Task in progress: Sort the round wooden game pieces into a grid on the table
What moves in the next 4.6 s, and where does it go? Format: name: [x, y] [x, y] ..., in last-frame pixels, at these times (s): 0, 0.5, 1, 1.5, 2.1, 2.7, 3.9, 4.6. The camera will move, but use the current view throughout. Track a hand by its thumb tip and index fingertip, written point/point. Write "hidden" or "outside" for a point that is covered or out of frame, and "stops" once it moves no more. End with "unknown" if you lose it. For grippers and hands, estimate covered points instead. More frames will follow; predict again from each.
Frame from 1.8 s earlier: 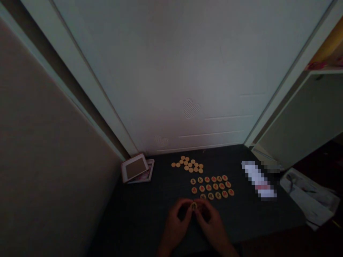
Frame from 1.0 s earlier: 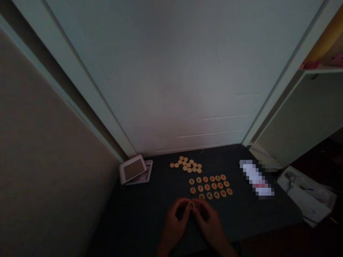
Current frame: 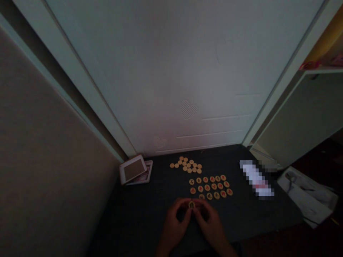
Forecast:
round wooden game piece: [192, 205] [193, 206] [193, 206] [192, 208] [193, 200] stops
left hand: [192, 209]/[193, 202] [193, 211]/[196, 204] [193, 209]/[195, 203] [193, 209]/[193, 208] [194, 203]/[196, 199] stops
right hand: [195, 209]/[192, 203] [196, 208]/[194, 207] [197, 208]/[194, 204] [197, 211]/[191, 205] [240, 195]/[236, 190] [242, 192]/[239, 188] stops

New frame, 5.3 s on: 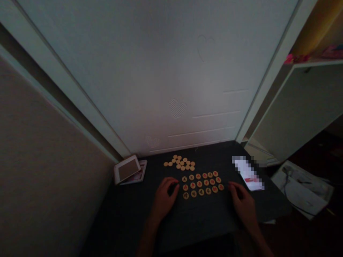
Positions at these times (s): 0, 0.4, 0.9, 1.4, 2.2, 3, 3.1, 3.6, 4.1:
round wooden game piece: [166, 164] [166, 164] [166, 175] [183, 203] [184, 210] stops
left hand: [178, 187]/[179, 182] [168, 168]/[168, 162] [168, 178]/[169, 175] [184, 206]/[186, 200] [186, 212]/[187, 208] [184, 209]/[186, 205] stops
right hand: [232, 185]/[229, 183] [233, 187]/[230, 184] [232, 188]/[230, 184] [205, 207]/[199, 201] [188, 216]/[183, 211] [187, 215]/[184, 207] [187, 215]/[184, 206] stops

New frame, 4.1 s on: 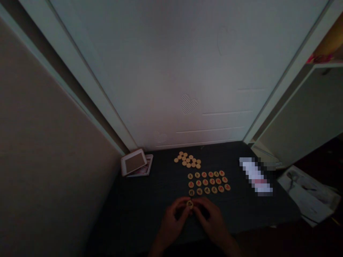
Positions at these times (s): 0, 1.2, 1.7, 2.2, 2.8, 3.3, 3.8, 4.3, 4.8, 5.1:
left hand: [191, 207]/[192, 201] [193, 210]/[193, 203] [192, 210]/[193, 201] [192, 209]/[192, 200] [194, 211]/[195, 204] [194, 211]/[195, 203] [194, 212]/[196, 204] [195, 214]/[196, 207] [194, 211]/[195, 203] [192, 210]/[194, 202]

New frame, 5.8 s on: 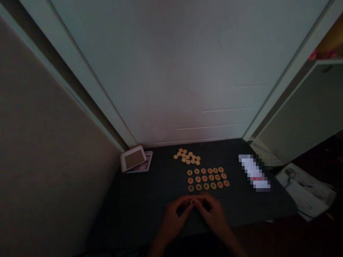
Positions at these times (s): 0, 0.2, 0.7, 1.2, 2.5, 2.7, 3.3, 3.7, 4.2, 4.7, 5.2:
round wooden game piece: [193, 202] [193, 201] [193, 203] [193, 202] [193, 202] [191, 201] [192, 202] [191, 201] [192, 201] [193, 195] [183, 172]
left hand: [193, 206]/[195, 199] [193, 205]/[195, 198] [193, 208]/[195, 201] [193, 206]/[195, 199] [192, 205]/[193, 199] [192, 205]/[193, 198] [190, 202]/[193, 199] [191, 204]/[193, 197] [191, 201]/[193, 201] [195, 201]/[196, 194] [184, 172]/[185, 171]
right hand: [196, 202]/[193, 202] [196, 202]/[193, 200] [195, 203]/[195, 203] [196, 203]/[194, 200] [196, 203]/[194, 202] [195, 203]/[194, 201] [193, 208]/[190, 200] [193, 206]/[192, 200] [193, 208]/[191, 203] [197, 201]/[195, 196] [223, 187]/[220, 183]

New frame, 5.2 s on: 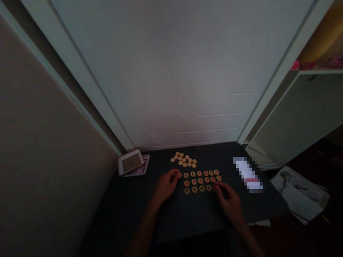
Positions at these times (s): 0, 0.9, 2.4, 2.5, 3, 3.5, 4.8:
round wooden game piece: [173, 160] [173, 160] [173, 160] [173, 160] [171, 160] [175, 165] [184, 198]
left hand: [180, 175]/[181, 173] [178, 179]/[180, 172] [173, 173]/[173, 167] [171, 168]/[171, 163] [171, 161]/[171, 157] [176, 167]/[176, 162] [183, 201]/[184, 196]
right hand: [218, 188]/[215, 185] [229, 178]/[228, 175] [230, 178]/[230, 177] [230, 178]/[230, 177] [231, 178]/[230, 176] [226, 181]/[224, 177] [186, 201]/[185, 196]

